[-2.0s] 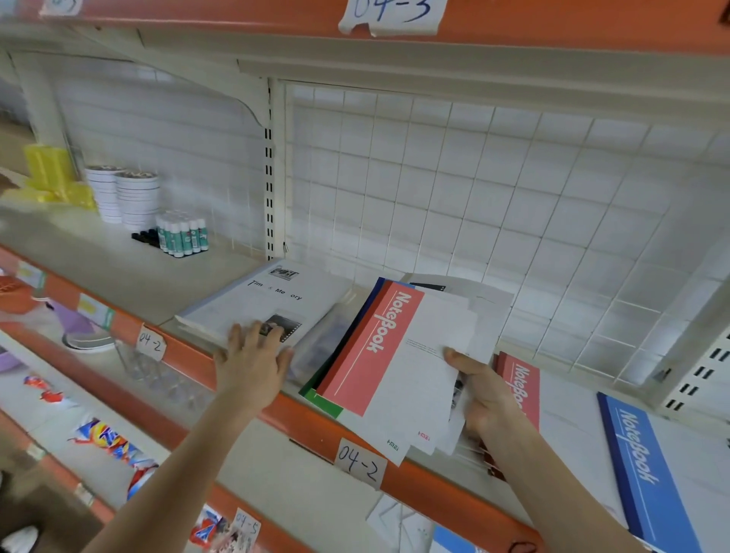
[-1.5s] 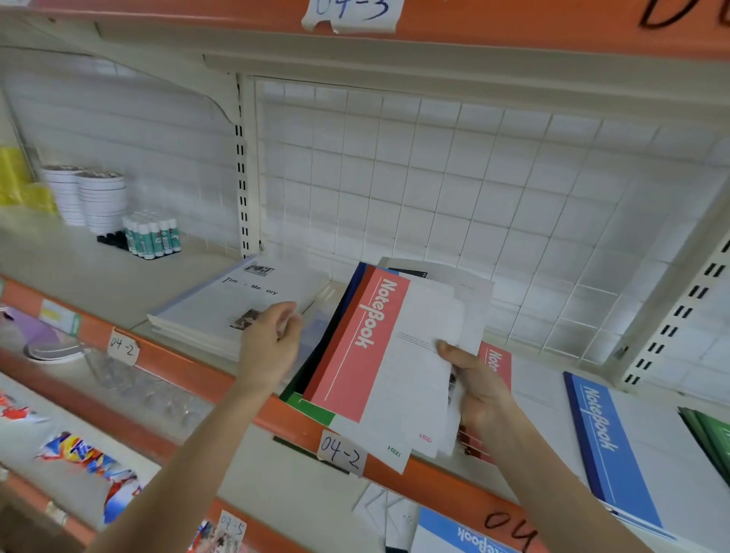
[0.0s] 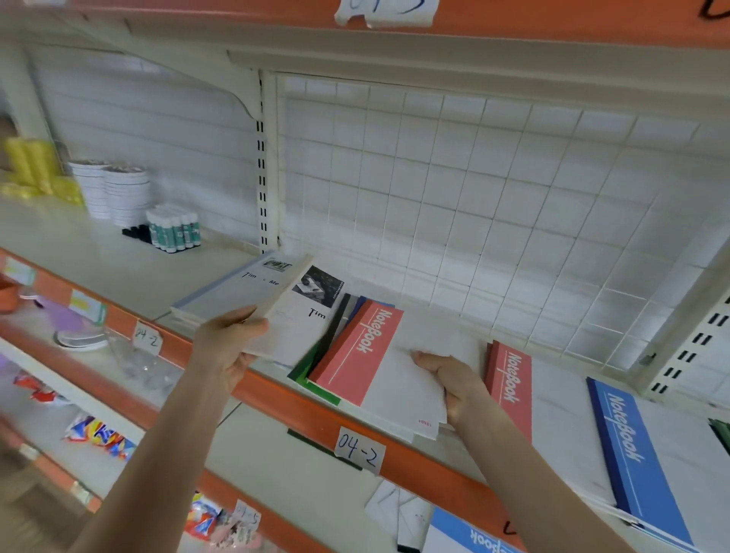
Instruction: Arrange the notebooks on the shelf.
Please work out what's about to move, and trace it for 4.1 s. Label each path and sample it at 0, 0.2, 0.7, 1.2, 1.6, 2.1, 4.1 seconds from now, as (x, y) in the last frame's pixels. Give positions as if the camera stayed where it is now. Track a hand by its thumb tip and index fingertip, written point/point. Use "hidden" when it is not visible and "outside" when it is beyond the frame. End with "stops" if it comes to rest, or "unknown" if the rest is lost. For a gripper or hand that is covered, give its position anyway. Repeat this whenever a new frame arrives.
bunch of assorted notebooks: (382, 365) (386, 362) (437, 336) (444, 338) (436, 338) (435, 341) (702, 459)
white notebooks with black photo cover: (297, 314) (289, 321) (297, 329) (301, 316) (266, 293) (263, 292) hidden
stack of green notebooks: (721, 433) hidden hidden hidden hidden hidden outside
left hand: (269, 328)/(264, 307) (241, 323)/(232, 309) (346, 409)/(324, 395) (295, 410)/(322, 371) (245, 373)/(271, 341) (283, 345)/(277, 329) (689, 439)/(665, 407)
right hand: (405, 362)/(401, 354) (411, 355)/(409, 343) (457, 337)/(452, 329) (469, 336)/(460, 330) (455, 337)/(449, 328) (446, 339)/(450, 332) outside

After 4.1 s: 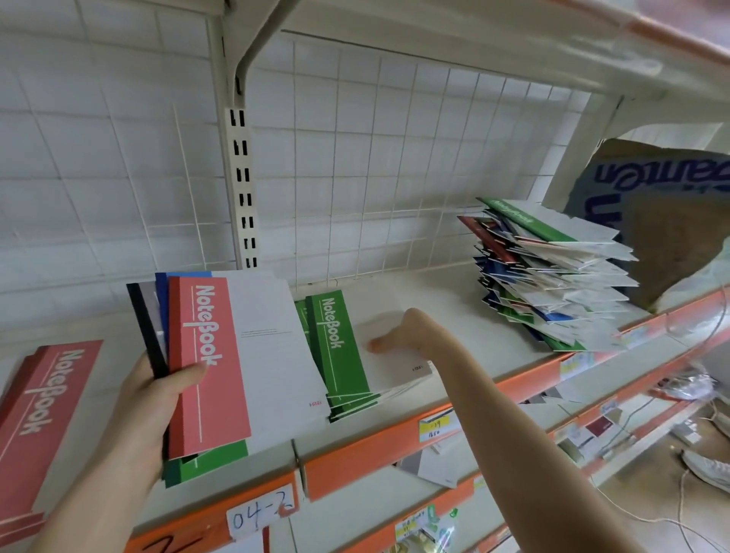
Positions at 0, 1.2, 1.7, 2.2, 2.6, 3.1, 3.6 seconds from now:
bunch of assorted notebooks: (234, 365) (320, 348) (247, 361) (89, 424) (46, 446) (24, 448) (72, 430)
stack of green notebooks: (365, 342) (444, 325) (454, 328) (452, 322) stops
stack of blue notebooks: (135, 420) (135, 420) (135, 420) (282, 391) (249, 402) (217, 400) (235, 395)
left hand: (211, 357)/(198, 334) (306, 339)/(288, 325) (224, 353)/(203, 333) (35, 426)/(21, 405) outside outside (24, 432)/(18, 396)
right hand: (367, 349)/(387, 334) (458, 333)/(469, 315) (411, 317)/(413, 296) (314, 382)/(352, 356) (290, 388)/(334, 366) (249, 390)/(295, 371) (267, 386)/(309, 364)

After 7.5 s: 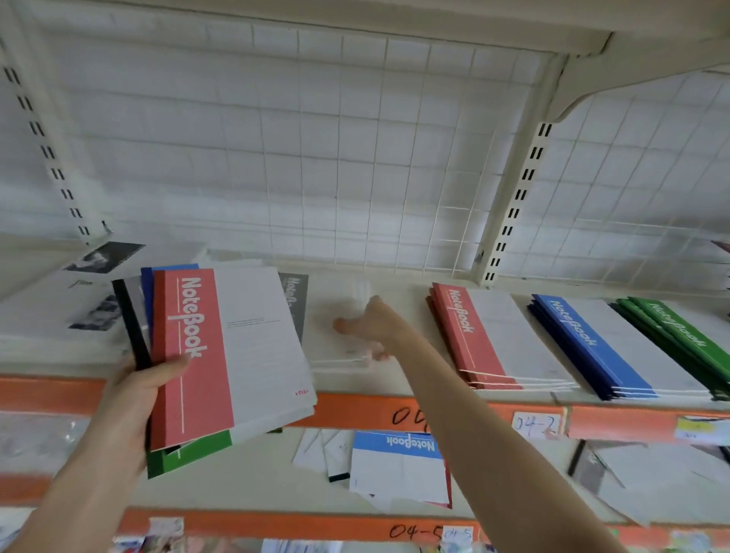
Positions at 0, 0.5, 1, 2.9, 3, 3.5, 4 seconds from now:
bunch of assorted notebooks: (222, 356) (184, 373) (200, 369) (219, 364) (186, 364) (54, 371) (71, 358)
stack of gray notebooks: (325, 319) (316, 320) (319, 317) (387, 333) (386, 330) (395, 329) (395, 329)
pale blue plastic-covered notebooks: hidden hidden hidden hidden (258, 295) (195, 320) (188, 311)
left hand: (199, 350)/(192, 339) (154, 370)/(146, 359) (169, 364)/(164, 355) (189, 363)/(176, 347) (152, 368)/(136, 344) (11, 366)/(6, 346) (34, 354)/(35, 334)
right hand: (329, 323)/(367, 309) (312, 335)/(352, 320) (305, 338)/(370, 308) (381, 323)/(401, 317) (348, 312)/(359, 313) (192, 347)/(263, 300) (206, 338)/(259, 298)

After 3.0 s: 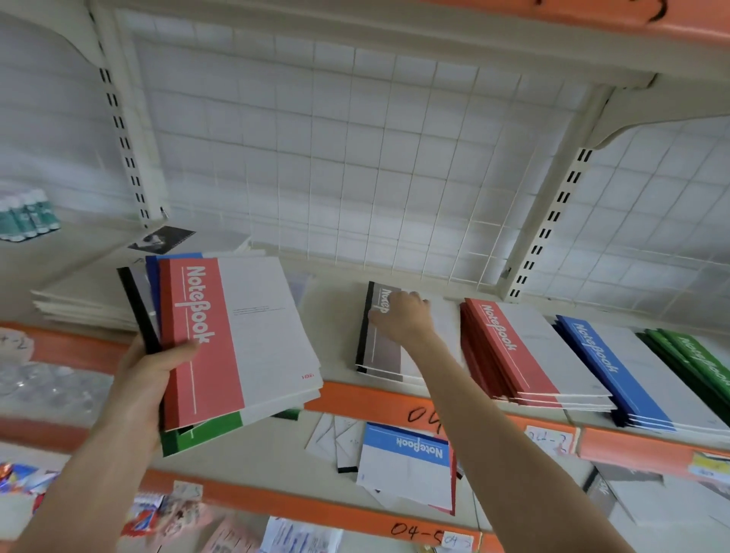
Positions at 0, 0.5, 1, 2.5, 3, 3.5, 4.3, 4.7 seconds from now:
bunch of assorted notebooks: (230, 342) (121, 334) (135, 325) outside outside outside (76, 331) (219, 326)
stack of white Time Memory notebooks: (91, 302) (91, 302) (91, 302) (171, 296) (183, 294) (220, 299) (274, 304) (198, 296)
white notebooks with black photo cover: (131, 265) (131, 265) (131, 265) (173, 270) (182, 267) (210, 272) (263, 286) (200, 276)
pale blue plastic-covered notebooks: (297, 287) (247, 305) (254, 299) (320, 321) stops
left hand: (203, 341)/(191, 319) (90, 326)/(85, 308) (108, 318)/(108, 301) outside outside outside (39, 328)/(31, 307) (198, 321)/(197, 295)
right hand: (374, 312)/(384, 315) (230, 328)/(296, 293) (243, 322)/(292, 291) (142, 290)/(169, 292) (154, 285)/(159, 282) (169, 289)/(181, 285) (246, 268)/(244, 266) (271, 306)/(278, 314)

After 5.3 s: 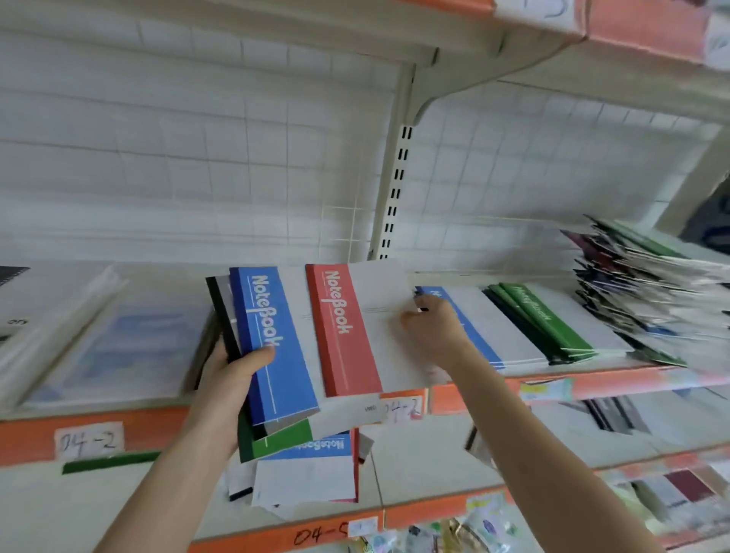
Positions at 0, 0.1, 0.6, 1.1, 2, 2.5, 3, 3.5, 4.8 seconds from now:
bunch of assorted notebooks: (291, 351) (309, 353) (312, 356) (392, 349) (388, 344) hidden hidden hidden hidden
red and white notebook: (371, 328) (398, 322) (390, 324) hidden hidden (392, 322) stops
blue and white notebook: (297, 340) (312, 344) (311, 345) (403, 322) (479, 327) stops
gray and white notebook: hidden hidden hidden (403, 340) (407, 333) (334, 324) (262, 330) (215, 299) hidden
green and white notebook: hidden hidden hidden (414, 402) (396, 397) (248, 370) (100, 378) (288, 318) (581, 317)
left hand: (275, 345)/(267, 328) (291, 355)/(283, 333) (290, 364)/(278, 335) (383, 323)/(372, 310) (378, 340)/(360, 310) (223, 370)/(214, 350) (49, 377)/(43, 346) (270, 340)/(270, 298) (604, 346)/(585, 327)
right hand: (405, 315)/(401, 308) (430, 311)/(424, 308) (417, 311)/(421, 305) (440, 320)/(448, 320) (452, 301)/(454, 318) (364, 311)/(359, 290) (284, 333)/(303, 328) (402, 324)/(416, 306) (640, 275)/(630, 268)

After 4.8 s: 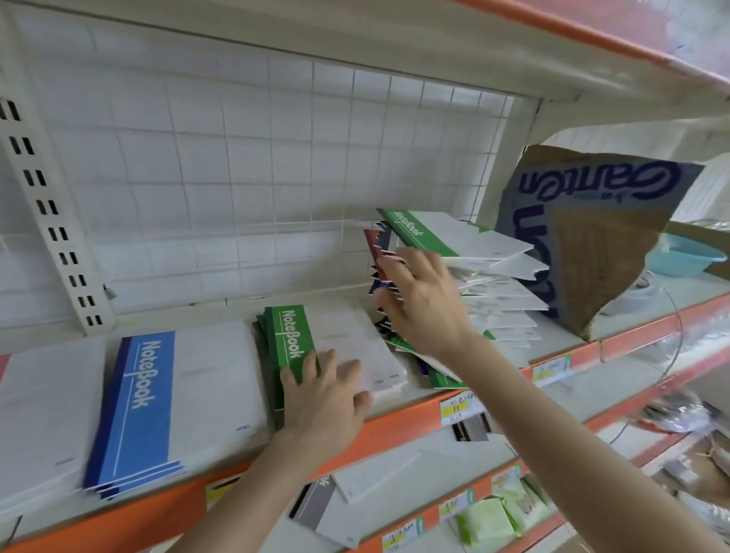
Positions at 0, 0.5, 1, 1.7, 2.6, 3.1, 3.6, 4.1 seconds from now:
green and white notebook: (454, 235) (450, 234) (444, 233) (352, 250) (309, 272) (340, 292) (334, 314) (332, 318)
gray and white notebook: hidden hidden hidden (455, 234) (438, 235) (433, 231) (343, 280) (331, 289)
left hand: (366, 385)/(357, 357) (379, 296)/(363, 265) (384, 262)/(368, 231) (350, 242)/(360, 257) (295, 268)/(302, 256) (311, 267)/(322, 272) (315, 280)/(320, 277) (302, 284)/(308, 279)
right hand: (382, 288)/(386, 276) (421, 256)/(433, 249) (407, 246)/(429, 246) (408, 288)/(407, 287) (425, 247)/(422, 248) (429, 234)/(432, 238) (398, 254)/(402, 265) (425, 246)/(424, 250)

